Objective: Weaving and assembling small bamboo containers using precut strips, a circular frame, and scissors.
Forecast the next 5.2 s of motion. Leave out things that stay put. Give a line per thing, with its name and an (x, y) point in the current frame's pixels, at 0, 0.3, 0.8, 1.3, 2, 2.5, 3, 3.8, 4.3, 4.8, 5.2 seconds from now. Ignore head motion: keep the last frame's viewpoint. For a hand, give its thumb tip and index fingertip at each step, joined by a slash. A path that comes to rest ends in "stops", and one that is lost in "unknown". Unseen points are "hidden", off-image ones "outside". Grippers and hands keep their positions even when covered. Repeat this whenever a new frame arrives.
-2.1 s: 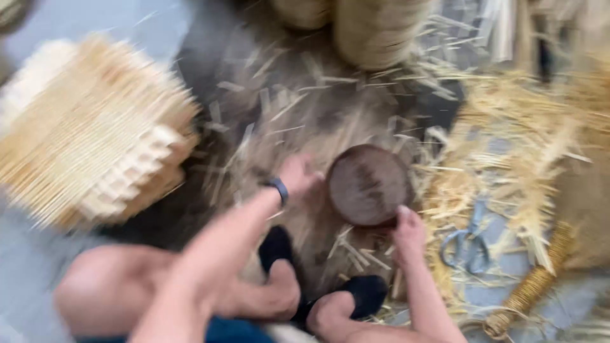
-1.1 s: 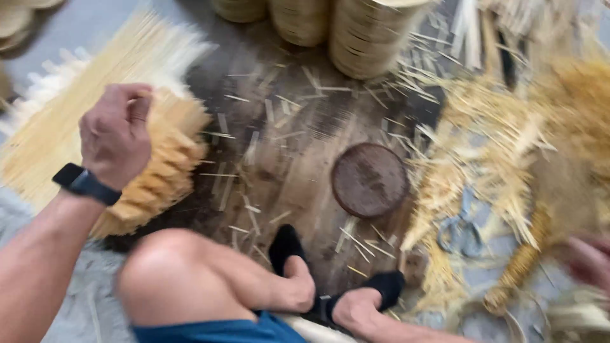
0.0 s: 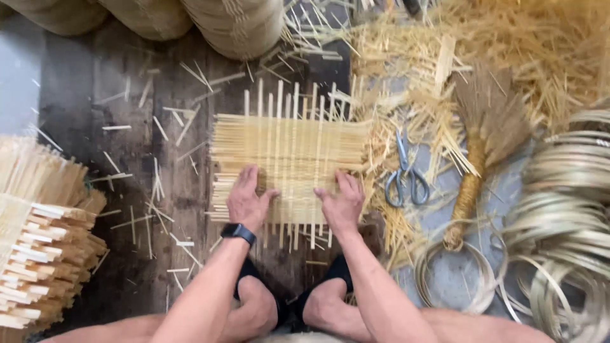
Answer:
woven bamboo mat: (289, 170) (287, 171) (290, 165) (295, 175) (295, 175) (295, 175) (295, 175) (295, 175) (295, 175) (295, 175) (300, 160)
thin bamboo hoop: hidden hidden (469, 283) (390, 141) (333, 212) (347, 189) (315, 197) (296, 176) (298, 178) (297, 178) (303, 171)
left hand: (277, 194)/(252, 167) (284, 197)/(303, 179) (297, 222)/(314, 188) (299, 131)/(308, 126) (276, 159)/(290, 164) (348, 248)/(336, 240) (254, 163)/(263, 174) (252, 174)/(248, 171) (256, 172)/(251, 170) (254, 173)/(250, 170) (296, 143)/(295, 129)
right hand: (316, 195)/(338, 175) (321, 192)/(337, 177) (433, 262)/(448, 266) (400, 222)/(398, 220) (399, 172)/(380, 174) (410, 174)/(386, 179) (377, 167)/(374, 183) (341, 175)/(341, 172) (342, 174)/(345, 172) (344, 175)/(347, 173) (285, 220)/(296, 170)

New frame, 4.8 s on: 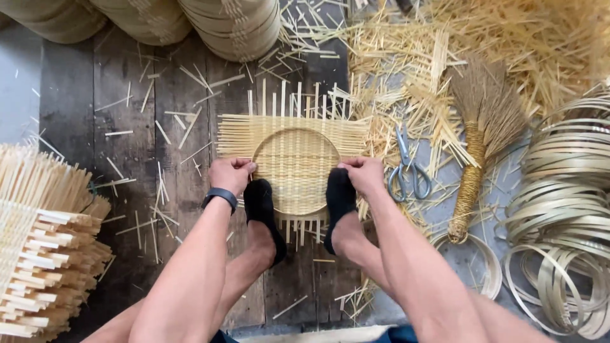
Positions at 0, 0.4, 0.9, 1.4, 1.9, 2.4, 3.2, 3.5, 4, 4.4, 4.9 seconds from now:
round dark wooden mold: hidden hidden hidden hidden hidden hidden (307, 177) (310, 171) (309, 178) (309, 171) (319, 172)
woven bamboo mat: (295, 168) (298, 153) (303, 163) (302, 181) (305, 165) (296, 162) (302, 178) (305, 171) (305, 178) (306, 171) (319, 173)
thin bamboo hoop: (295, 171) (302, 164) (305, 168) (302, 182) (301, 170) (294, 165) (307, 179) (310, 173) (308, 180) (308, 174) (319, 174)
blue-grey scissors: (407, 167) (407, 167) (407, 167) (407, 167) (407, 167) (407, 167) (396, 171) (406, 169) (417, 204) (441, 149) (403, 212)
left hand: (253, 168)/(249, 166) (294, 136)/(293, 123) (300, 134)/(302, 130) (302, 130)/(296, 140) (309, 128)/(293, 135) (311, 141)/(297, 132) (316, 190)/(298, 159) (325, 190)/(299, 149) (328, 189)/(307, 155) (327, 189)/(298, 152) (327, 194)/(331, 151)
right hand: (343, 167)/(345, 166) (286, 213)/(295, 163) (279, 215)/(280, 178) (319, 138)/(318, 142) (281, 202)/(283, 160) (300, 214)/(297, 173) (393, 194)/(402, 184) (402, 194)/(404, 191) (413, 216)/(417, 218) (425, 154)/(436, 165) (389, 216)/(400, 220)

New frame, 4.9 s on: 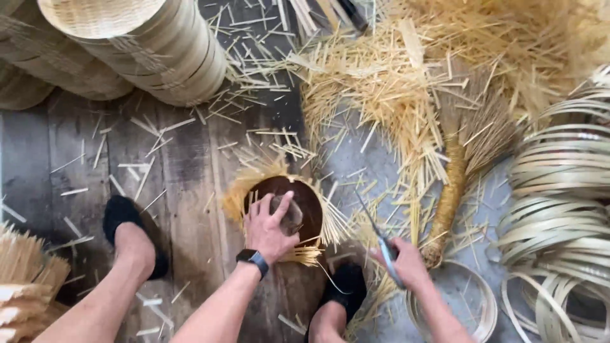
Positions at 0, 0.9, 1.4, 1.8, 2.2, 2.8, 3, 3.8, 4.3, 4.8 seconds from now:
blue-grey scissors: (383, 243) (352, 205) (342, 200) (351, 196) (345, 191) (335, 192) (337, 193) (342, 194) (340, 183) (349, 207)
left hand: (296, 233)/(293, 189) (289, 244)/(297, 202) (305, 232)/(271, 195) (304, 228)/(280, 192) (296, 243)/(300, 203) (299, 242)/(287, 195) (305, 233)/(288, 195) (286, 215)/(248, 172) (283, 200)/(245, 161) (303, 235)/(273, 196)
right hand: (372, 245)/(387, 247) (359, 207)/(369, 204) (355, 205)/(369, 199) (361, 206)/(367, 197) (361, 202)/(363, 197) (357, 200)/(359, 192) (357, 199)/(358, 199) (361, 202)/(363, 197) (363, 197)/(359, 190) (361, 212)/(365, 200)

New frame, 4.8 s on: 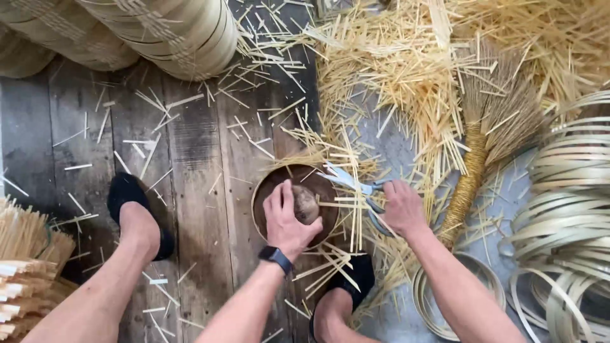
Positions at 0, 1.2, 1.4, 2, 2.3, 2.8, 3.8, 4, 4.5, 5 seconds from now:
round dark wooden mold: (298, 205) (296, 203) (298, 204) (296, 211) (295, 215) (303, 215) (302, 217) (305, 221) (303, 213) (303, 211)
woven bamboo mat: (297, 204) (295, 203) (298, 204) (297, 211) (295, 215) (303, 214) (301, 216) (305, 220) (304, 213) (304, 213)
thin bamboo hoop: (297, 204) (295, 203) (298, 204) (297, 211) (295, 215) (303, 214) (301, 216) (305, 220) (304, 213) (304, 213)
blue-grey scissors: (364, 191) (361, 187) (347, 173) (337, 180) (410, 181) (365, 192) (389, 169) stops
left hand: (318, 218)/(289, 176) (311, 229)/(304, 180) (309, 231)/(312, 184) (299, 236)/(315, 194) (274, 178)/(267, 177) (299, 186)/(287, 168) (303, 174)/(296, 176) (306, 174)/(298, 172) (275, 180)/(269, 181) (265, 211)/(267, 208)
right hand: (376, 197)/(381, 185) (380, 196)/(382, 194) (373, 191)/(373, 182) (368, 191)/(369, 185) (395, 199)/(409, 201) (363, 206)/(383, 197) (372, 196)/(386, 181) (340, 202)/(343, 199) (342, 211)/(346, 210) (342, 218)/(339, 222)

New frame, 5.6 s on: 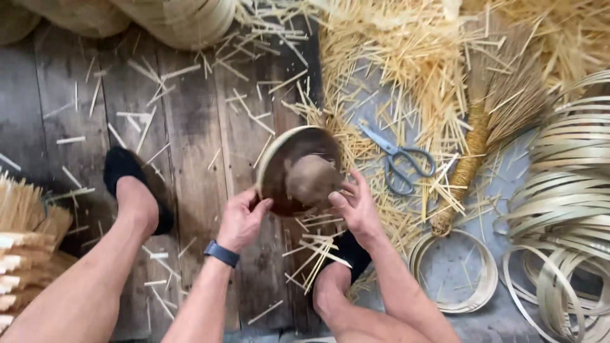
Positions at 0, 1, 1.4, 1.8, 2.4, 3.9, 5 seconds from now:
round dark wooden mold: (305, 173) (383, 184) (385, 183) (385, 182) (388, 181) (289, 163) hidden
woven bamboo mat: (297, 169) (259, 181) outside outside outside outside hidden
thin bamboo hoop: (298, 170) (259, 181) outside outside outside outside hidden
woven bamboo mat: (14, 233) (14, 233) (14, 233) (14, 233) (14, 233) outside (261, 186)
left hand: (271, 204)/(272, 195) (305, 199)/(295, 176) (220, 73)/(232, 63) outside outside outside (258, 213)/(224, 183)
right hand: (327, 199)/(342, 179) (368, 180)/(406, 164) (371, 180)/(409, 164) (370, 182)/(410, 165) (375, 182)/(416, 165) (330, 204)/(328, 207) (325, 194)/(322, 185)

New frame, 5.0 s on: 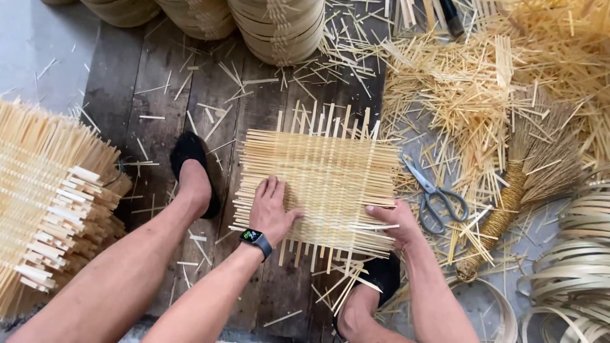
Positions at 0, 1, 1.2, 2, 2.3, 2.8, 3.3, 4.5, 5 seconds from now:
woven bamboo mat: (317, 191) (320, 177) (315, 176) (312, 173) (311, 174) (325, 189) stops
bunch of nested bamboo hoops: (474, 313) (486, 320) (478, 316) outside outside outside stops
thin bamboo hoop: hidden hidden hidden hidden outside (454, 164) (387, 173) (326, 182) (326, 192)
left hand: (303, 215)/(279, 180) (312, 235)/(335, 200) (310, 235)/(333, 198) (309, 233)/(327, 197) (310, 234)/(326, 197) (345, 140)/(374, 149) (307, 144)/(326, 159) (280, 176)/(279, 171) (284, 181)/(281, 176)
right hand: (368, 213)/(365, 205) (440, 318)/(447, 313) (433, 323)/(444, 312) outside outside outside/(554, 214) (487, 148)/(452, 160) (372, 186)/(375, 178) (373, 190)/(377, 185)

